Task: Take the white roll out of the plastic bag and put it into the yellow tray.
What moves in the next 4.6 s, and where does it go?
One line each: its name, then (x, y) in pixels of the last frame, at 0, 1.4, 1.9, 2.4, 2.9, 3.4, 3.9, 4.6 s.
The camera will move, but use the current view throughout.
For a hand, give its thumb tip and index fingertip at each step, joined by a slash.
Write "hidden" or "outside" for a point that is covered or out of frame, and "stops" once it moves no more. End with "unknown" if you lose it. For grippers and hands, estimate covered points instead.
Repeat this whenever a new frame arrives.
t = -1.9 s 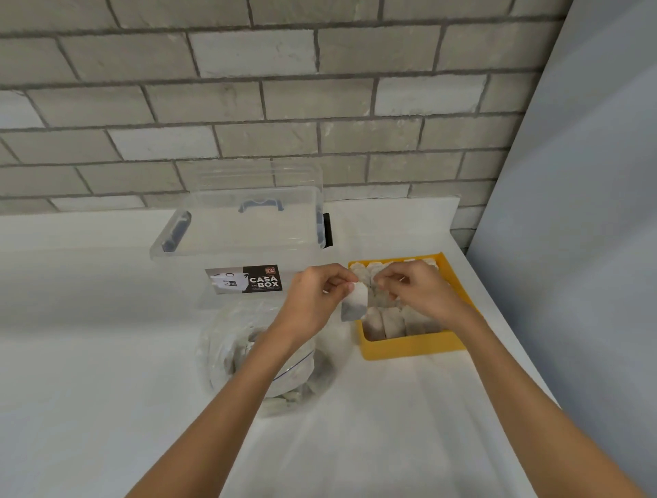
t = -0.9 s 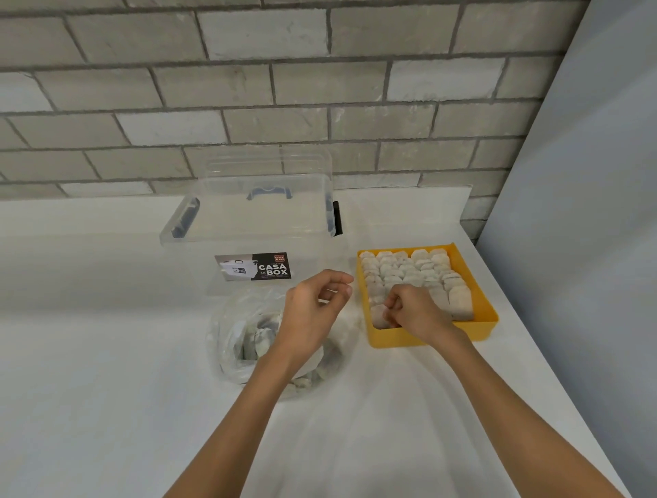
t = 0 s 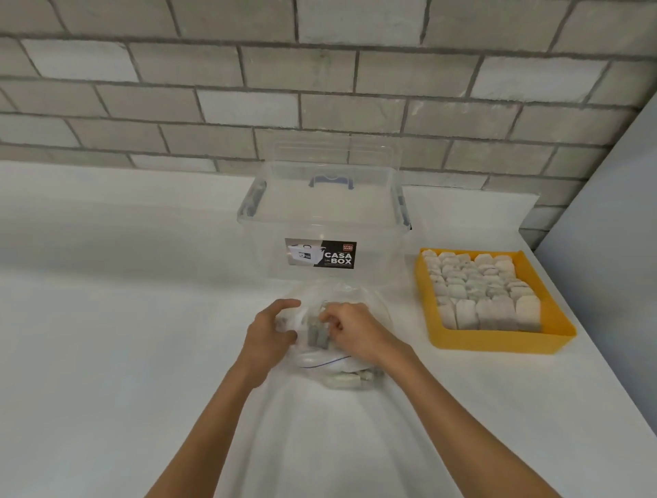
white roll sachet: hidden (330, 284) (322, 281) (301, 283) (334, 271) (414, 272) (416, 278) (481, 297)
white roll sachet: hidden hidden hidden (323, 326) (359, 287) (465, 308) (447, 316) (447, 316)
left hand: (292, 340)/(303, 306) (320, 266)/(323, 266) (326, 262)/(328, 259) (306, 268)/(308, 270) (337, 254)/(343, 258) (407, 258)/(411, 262) (407, 263)/(413, 266) (470, 275)/(466, 273)
right hand: (339, 325)/(320, 319) (326, 306)/(326, 305) (337, 302)/(332, 299) (321, 317)/(323, 317) (370, 273)/(363, 273) (475, 289)/(466, 295) (453, 308)/(449, 307) (483, 291)/(487, 302)

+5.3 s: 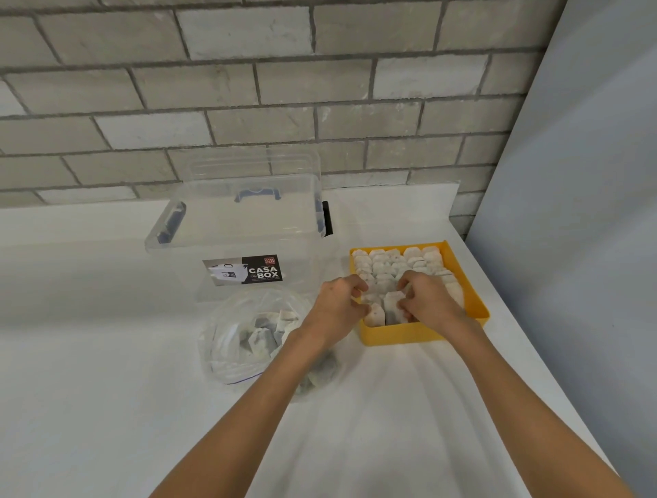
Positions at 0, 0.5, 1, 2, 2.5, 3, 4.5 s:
clear plastic zip bag: (265, 344) (265, 344) (276, 357) (268, 350) stops
white roll sachet: hidden hidden (256, 341) (219, 306) (216, 312) (270, 294) (392, 277)
white roll sachet: hidden hidden hidden hidden hidden (308, 286) (395, 312)
left hand: (364, 305)/(365, 287) (265, 300)/(269, 293) (238, 348)/(249, 336) (218, 294)/(223, 297) (214, 297)/(220, 300) (268, 278)/(273, 277) (381, 268)/(393, 266)
right hand: (403, 301)/(399, 288) (314, 297)/(299, 297) (266, 337)/(262, 341) (249, 338)/(256, 333) (256, 331)/(257, 325) (317, 294)/(319, 285) (404, 307)/(404, 301)

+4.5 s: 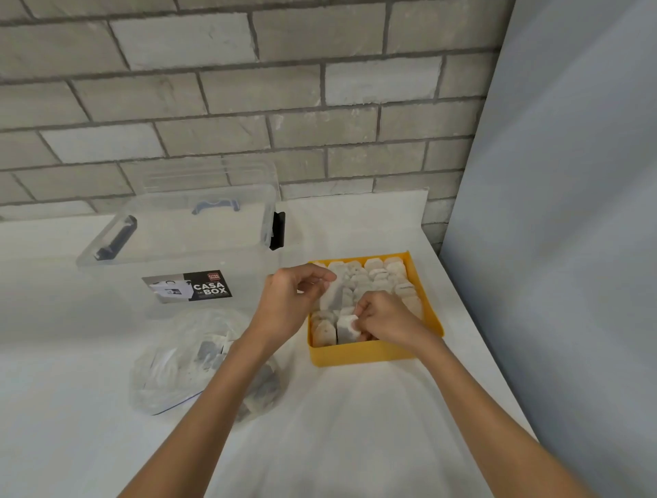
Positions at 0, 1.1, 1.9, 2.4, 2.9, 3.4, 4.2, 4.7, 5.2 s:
clear plastic zip bag: (203, 370) (203, 370) (203, 370) (203, 370) (203, 370) (203, 370) (229, 375) (229, 374) (200, 380)
white roll sachet: (332, 293) (376, 315) (370, 325) (375, 329) (372, 323) (367, 326) (356, 329) stops
left hand: (324, 283)/(335, 280) (346, 307)/(365, 297) (344, 316)/(351, 301) (326, 296)/(332, 283) (265, 316)/(273, 307) (264, 316)/(274, 306) (203, 351)/(209, 345) (201, 364)/(199, 356) (182, 336)/(191, 333)
right hand: (357, 324)/(356, 317) (383, 301)/(381, 300) (379, 318)/(375, 313) (375, 285)/(361, 286) (391, 319)/(379, 320) (382, 308)/(366, 311) (244, 346)/(230, 339) (245, 347)/(234, 340) (218, 322)/(212, 310)

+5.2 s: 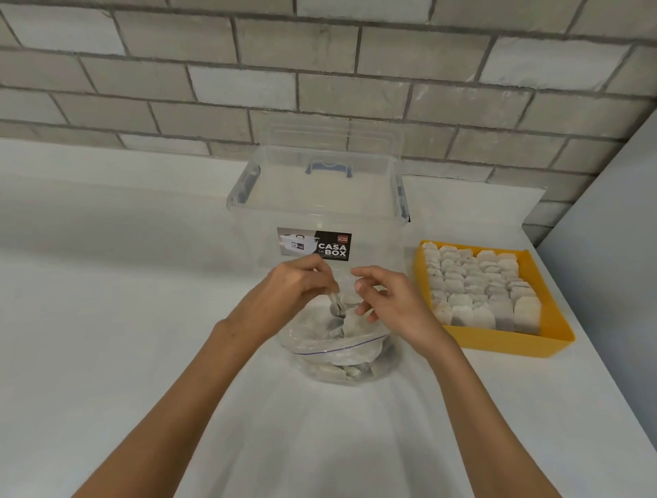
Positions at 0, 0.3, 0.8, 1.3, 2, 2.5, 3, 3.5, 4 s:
white roll sachet: (336, 305) (343, 294) (346, 267) (307, 276) (317, 274) (411, 278) (464, 282) (465, 284) (512, 287)
white roll sachet: hidden hidden hidden hidden (353, 259) (428, 250) (503, 312) (487, 318) (488, 317)
left hand: (329, 290)/(338, 289) (338, 274)/(349, 273) (339, 252)/(347, 251) (307, 258)/(313, 257) (326, 254)/(329, 256) (425, 262)/(422, 267) (462, 268)/(480, 267) (464, 268)/(482, 265) (507, 284)/(509, 253)
right hand: (359, 284)/(350, 271) (347, 290)/(345, 288) (347, 276)/(345, 266) (340, 310)/(327, 306) (366, 263)/(366, 263) (443, 248)/(440, 239) (512, 309)/(514, 306) (501, 327)/(509, 328) (530, 271)/(524, 266)

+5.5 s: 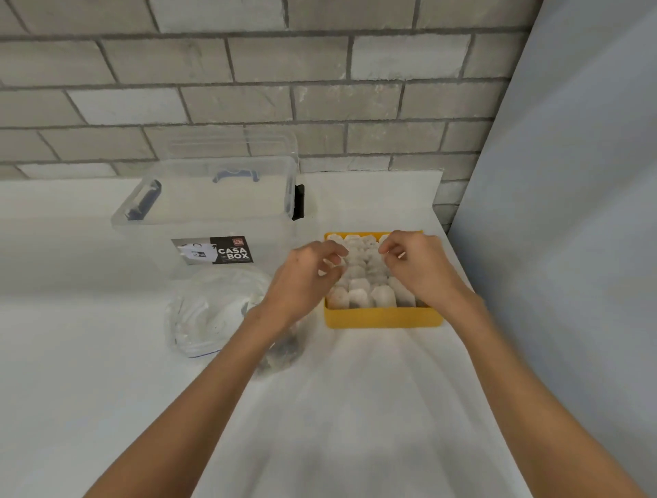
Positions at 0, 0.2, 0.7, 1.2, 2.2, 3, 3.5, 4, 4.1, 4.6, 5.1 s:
clear plastic zip bag: (231, 318) (231, 318) (240, 341) (232, 335) (231, 329) stops
white roll sachet: hidden hidden hidden hidden (216, 288) (218, 276) (197, 284) (238, 266) (259, 267) (357, 267) (374, 266)
white roll sachet: hidden hidden hidden hidden hidden hidden (236, 320) (262, 280) (287, 276) (424, 286) (409, 295)
left hand: (339, 267)/(347, 256) (270, 273)/(276, 266) (243, 340)/(242, 315) (246, 342)/(255, 302) (214, 277)/(219, 275) (215, 261)/(215, 261) (200, 272)/(201, 273) (246, 255)/(246, 258) (265, 253)/(265, 257) (358, 253)/(356, 257) (372, 253)/(370, 257)
right hand: (391, 252)/(380, 252) (333, 271)/(322, 272) (257, 331)/(264, 307) (270, 328)/(279, 288) (244, 270)/(234, 267) (251, 286)/(244, 283) (241, 313)/(234, 316) (280, 274)/(272, 260) (308, 266)/(297, 259) (439, 267)/(423, 270) (413, 279)/(402, 284)

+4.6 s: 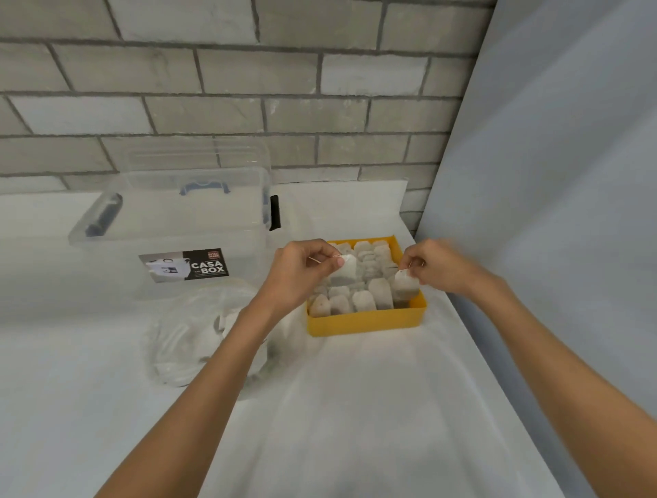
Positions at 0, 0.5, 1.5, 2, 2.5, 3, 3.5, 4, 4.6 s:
white roll sachet: (344, 271) (356, 270) (403, 288) (405, 286) (403, 298) (395, 302) (403, 296) stops
white roll sachet: (404, 286) (389, 297) stops
left hand: (342, 257)/(341, 261) (355, 257)/(353, 261) (398, 277)/(398, 277) (400, 275)/(401, 277) (378, 284)/(390, 287) (383, 292)/(381, 282) (372, 287)/(376, 284) (378, 280)/(380, 271) (222, 308)/(227, 308)
right hand: (417, 268)/(402, 271) (393, 281)/(383, 287) (418, 284)/(411, 284) (408, 277)/(399, 260) (406, 286)/(394, 283) (400, 295)/(388, 295) (408, 281)/(407, 274) (418, 262)/(407, 259) (246, 306)/(230, 311)

